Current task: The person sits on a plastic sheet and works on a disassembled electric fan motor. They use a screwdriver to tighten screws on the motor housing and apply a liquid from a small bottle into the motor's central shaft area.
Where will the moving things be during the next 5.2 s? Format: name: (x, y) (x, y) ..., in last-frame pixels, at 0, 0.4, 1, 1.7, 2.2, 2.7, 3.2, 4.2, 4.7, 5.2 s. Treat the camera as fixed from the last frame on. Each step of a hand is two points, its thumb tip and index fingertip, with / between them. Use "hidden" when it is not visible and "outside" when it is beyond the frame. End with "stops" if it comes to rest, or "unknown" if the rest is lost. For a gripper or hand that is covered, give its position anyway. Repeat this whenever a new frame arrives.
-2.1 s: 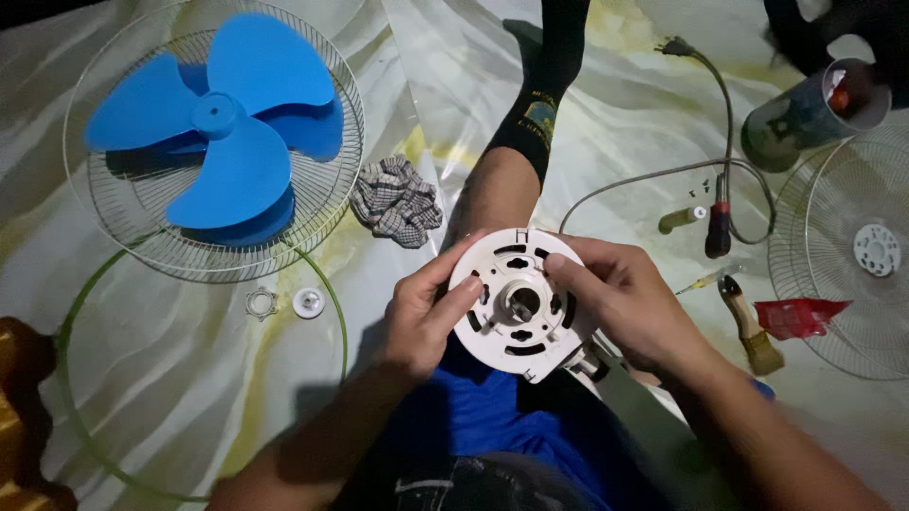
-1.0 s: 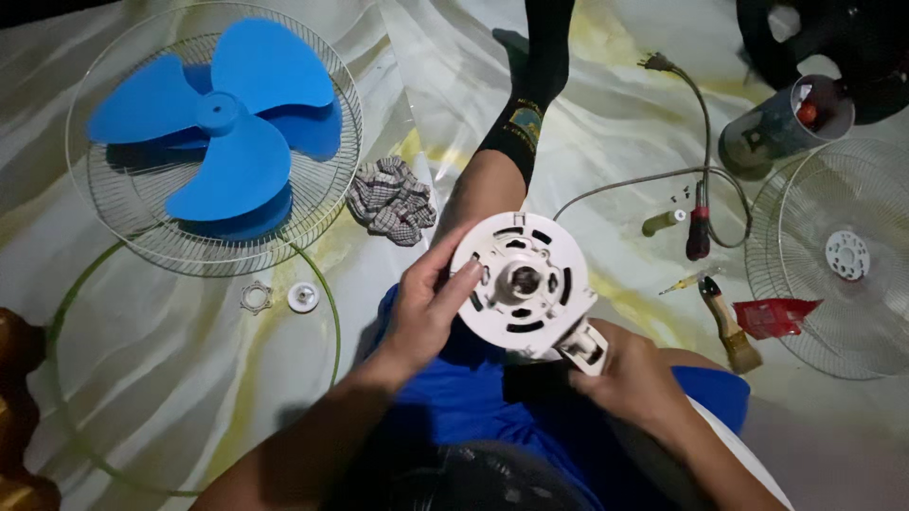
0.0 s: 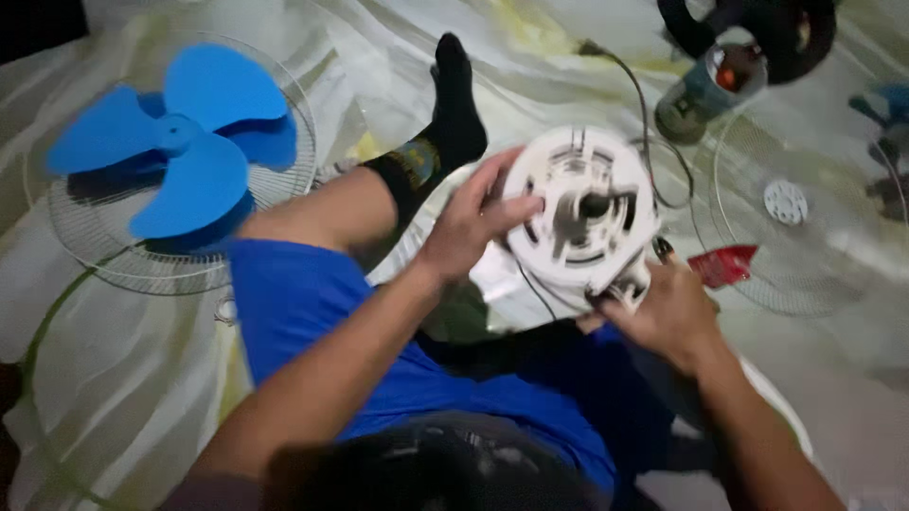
white fan motor housing with stand arm: (582, 220) (617, 151) (558, 210) (550, 202) (556, 209) (573, 192) (535, 201) (537, 216) (536, 221) (527, 207)
left hand: (537, 202)/(537, 150) (563, 127)/(574, 97) (523, 190)/(522, 141) (511, 204)/(504, 145) (516, 213)/(505, 147) (534, 193)/(531, 138) (492, 205)/(495, 153) (501, 178)/(506, 162) (507, 183)/(513, 166) (509, 223)/(471, 162)
right hand: (608, 311)/(619, 274) (620, 256)/(636, 218) (596, 293)/(605, 254) (590, 195)/(568, 144) (596, 209)/(585, 152) (607, 225)/(643, 123) (533, 266)/(586, 138) (552, 161)/(520, 148) (549, 173)/(512, 175) (582, 200)/(535, 173)

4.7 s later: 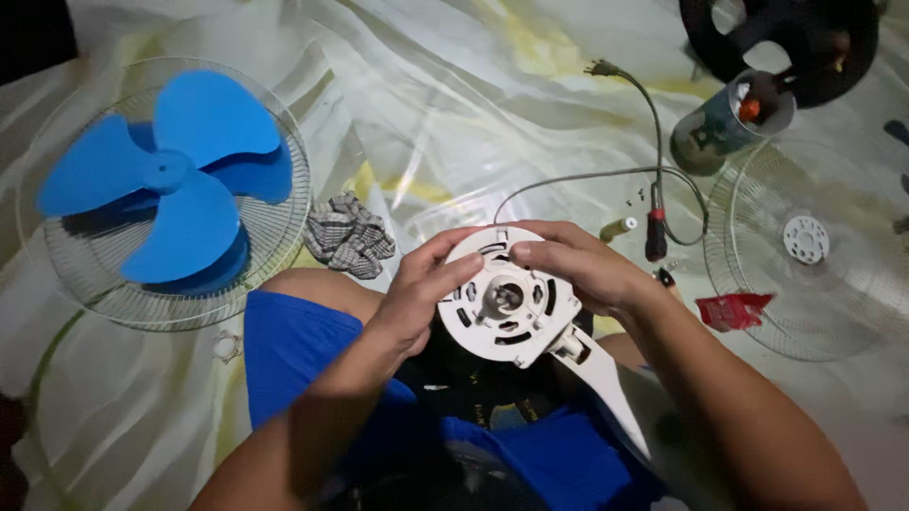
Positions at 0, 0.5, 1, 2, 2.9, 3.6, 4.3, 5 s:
left hand: (477, 260)/(487, 234) (477, 304)/(443, 228) (495, 323)/(458, 234) (498, 344)/(450, 244) (463, 312)/(453, 248) (462, 308)/(454, 247) (467, 329)/(456, 257) (462, 301)/(457, 249)
right hand: (520, 253)/(487, 242) (552, 290)/(513, 238) (546, 298)/(512, 245) (530, 342)/(524, 241) (525, 267)/(500, 233) (529, 269)/(504, 243) (520, 276)/(499, 240) (546, 267)/(528, 234)

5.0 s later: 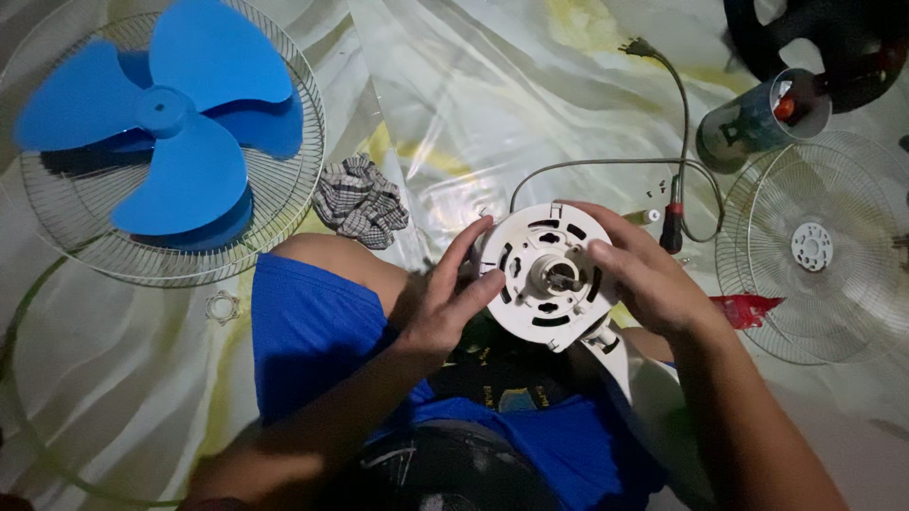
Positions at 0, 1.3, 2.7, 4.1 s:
white fan motor housing with stand arm: (551, 277) (536, 285) (536, 283) (531, 276)
right hand: (592, 251)/(567, 214) (532, 350)/(616, 273) (526, 349)/(604, 281) (525, 348)/(607, 268)

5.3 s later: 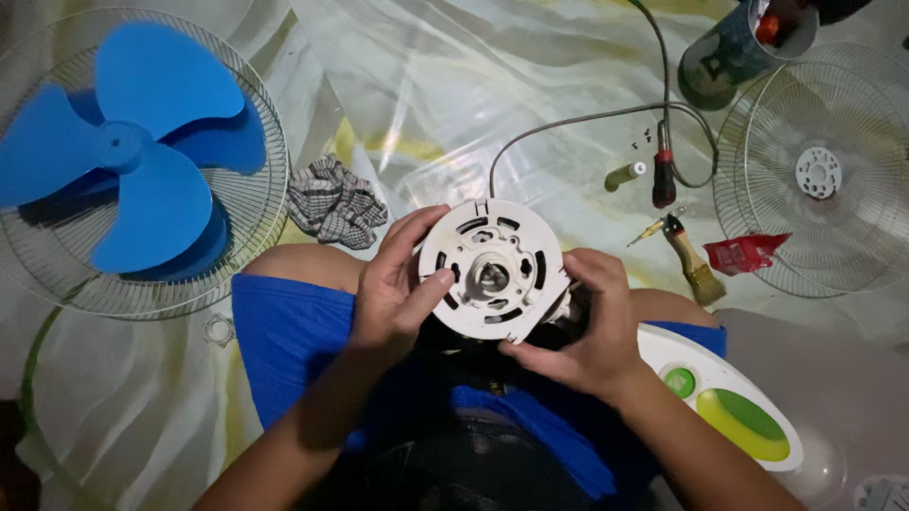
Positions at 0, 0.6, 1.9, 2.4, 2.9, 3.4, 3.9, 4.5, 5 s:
left hand: (446, 277)/(443, 211) (441, 260)/(439, 205) (441, 259)/(439, 204) (443, 266)/(443, 209) (438, 269)/(438, 213) (440, 267)/(437, 212) (442, 266)/(437, 209) (403, 144)/(408, 121) (541, 96)/(542, 87)
right hand: (508, 344)/(573, 257) (508, 336)/(570, 251) (508, 335)/(568, 246) (511, 336)/(572, 254) (512, 335)/(574, 242) (512, 332)/(573, 244) (511, 336)/(575, 238) (709, 144)/(716, 135) (639, 167)/(644, 163)

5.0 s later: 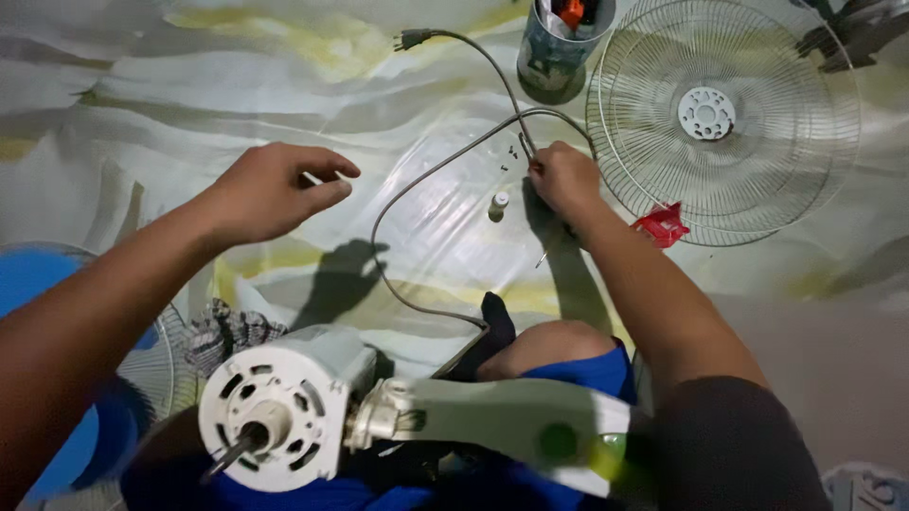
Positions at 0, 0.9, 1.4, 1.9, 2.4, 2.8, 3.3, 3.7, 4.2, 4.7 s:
yellow and clear tester screwdriver: (550, 248) (550, 248) (550, 248) (560, 223) (426, 213) (184, 331) outside outside outside (240, 458)
left hand: (344, 188)/(353, 171) (388, 193)/(398, 185) (393, 208)/(405, 200) (353, 208)/(367, 199) (351, 219)/(361, 194) (326, 280)/(328, 229) outside (358, 508)/(373, 464) outside/(354, 488) (236, 432)/(227, 407)
right hand: (531, 174)/(535, 167) (546, 177)/(552, 169) (552, 220)/(555, 208) (563, 254)/(558, 244) (482, 192)/(475, 180) (391, 227)/(383, 194) (445, 337)/(430, 309) (429, 434)/(415, 420) (423, 467)/(416, 453) (408, 368)/(404, 346)

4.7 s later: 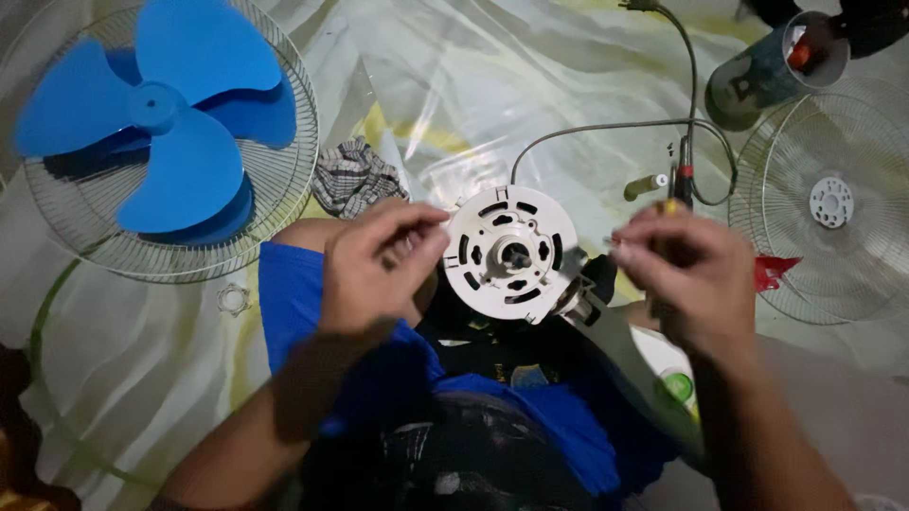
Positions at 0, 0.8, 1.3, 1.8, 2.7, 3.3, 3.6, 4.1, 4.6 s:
yellow and clear tester screwdriver: (670, 207) (647, 217) (583, 344) (564, 351) (682, 335) (666, 321) (721, 281) (581, 140) (642, 142)
small metal screw: (608, 241) hidden hidden (505, 323) (558, 327) (543, 323) hidden hidden hidden
left hand: (446, 239)/(444, 215) (450, 209)/(464, 202) (474, 300)/(488, 294) (490, 330)/(493, 324) (543, 333)/(551, 324) (547, 338)/(534, 315) (486, 294)/(473, 273) (462, 228)/(460, 202) (470, 260)/(449, 198)
right hand: (617, 255)/(619, 236) (628, 249)/(641, 171) (556, 352)/(524, 305) (580, 379)/(528, 323) (633, 331)/(618, 312) (644, 326)/(614, 305) (687, 263)/(666, 260) (543, 171)/(533, 171) (601, 167)/(590, 157)

